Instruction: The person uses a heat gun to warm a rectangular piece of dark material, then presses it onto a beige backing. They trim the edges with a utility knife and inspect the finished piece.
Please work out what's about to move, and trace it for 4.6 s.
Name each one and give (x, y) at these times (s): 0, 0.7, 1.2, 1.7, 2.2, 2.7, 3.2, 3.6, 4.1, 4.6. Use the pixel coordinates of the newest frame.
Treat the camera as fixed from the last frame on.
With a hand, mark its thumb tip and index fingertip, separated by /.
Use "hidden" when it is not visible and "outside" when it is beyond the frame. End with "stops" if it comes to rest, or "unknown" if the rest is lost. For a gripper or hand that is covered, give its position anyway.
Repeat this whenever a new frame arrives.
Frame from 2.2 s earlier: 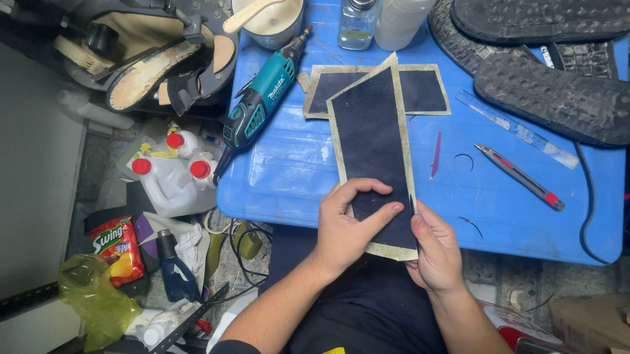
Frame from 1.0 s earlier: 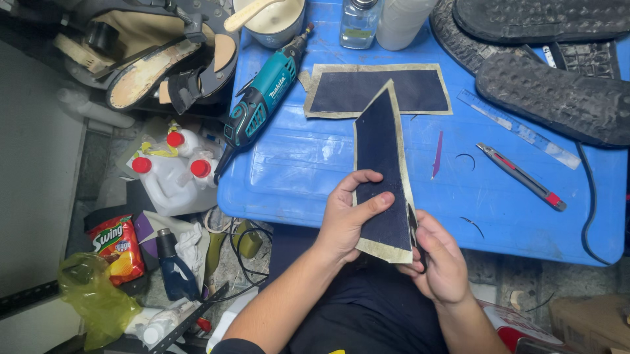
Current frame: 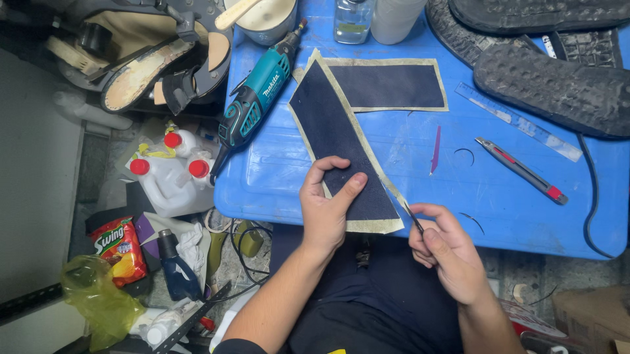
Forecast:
dark panel with beige backing: (343, 148) (354, 155) (359, 157) (357, 155) (358, 157) (363, 158) (373, 164) (363, 154) (361, 155) (361, 181)
small black thread snips: (416, 224) (410, 225) (410, 222) (412, 225) (413, 227) (411, 228) (414, 215) (412, 220) (419, 222) (524, 164)
left hand: (361, 179)/(348, 167) (377, 192)/(366, 180) (383, 196)/(374, 181) (388, 201)/(378, 185) (391, 204)/(379, 186) (390, 203)/(380, 185) (399, 210)/(389, 191) (391, 198)/(380, 180) (383, 194)/(376, 173) (367, 226)/(358, 190)
right hand: (429, 229)/(413, 205) (413, 217)/(388, 202) (415, 214)/(391, 203) (416, 215)/(394, 205) (415, 217)/(394, 206) (413, 212)/(394, 199) (421, 214)/(399, 201) (420, 216)/(392, 202) (428, 218)/(410, 207) (509, 168)/(524, 155)

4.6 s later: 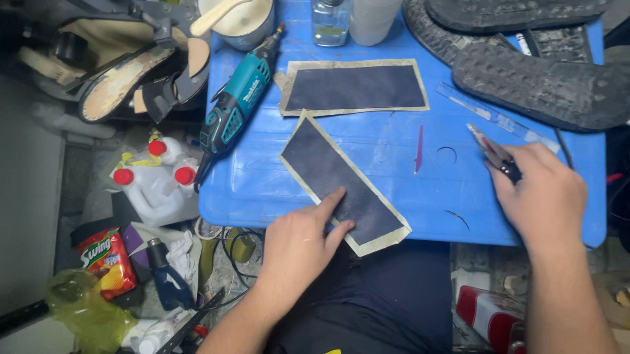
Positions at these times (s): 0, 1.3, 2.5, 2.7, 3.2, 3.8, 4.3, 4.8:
dark panel with beige backing: (342, 184) (337, 167) (337, 167) (337, 167) (337, 167) (339, 173) (341, 184) (345, 172)
small black thread snips: (503, 161) (394, 177) (393, 184) (397, 187) (412, 201) (390, 179) (413, 175) (458, 159)
grey and red utility knife: (497, 159) (390, 177) (395, 184) (398, 187) (413, 201) (386, 190) (398, 196) (441, 174)
left hand: (351, 229)/(340, 193) (353, 194)/(355, 166) (360, 192)/(356, 166) (359, 192)/(355, 166) (356, 190)/(353, 163) (352, 198)/(320, 162) (348, 204)/(383, 170) (353, 178)/(361, 157)
right hand: (489, 165)/(503, 152) (379, 186)/(370, 168) (378, 191)/(374, 176) (382, 195)/(378, 181) (401, 210)/(400, 196) (370, 199)/(384, 189) (383, 204)/(400, 194) (425, 174)/(439, 167)

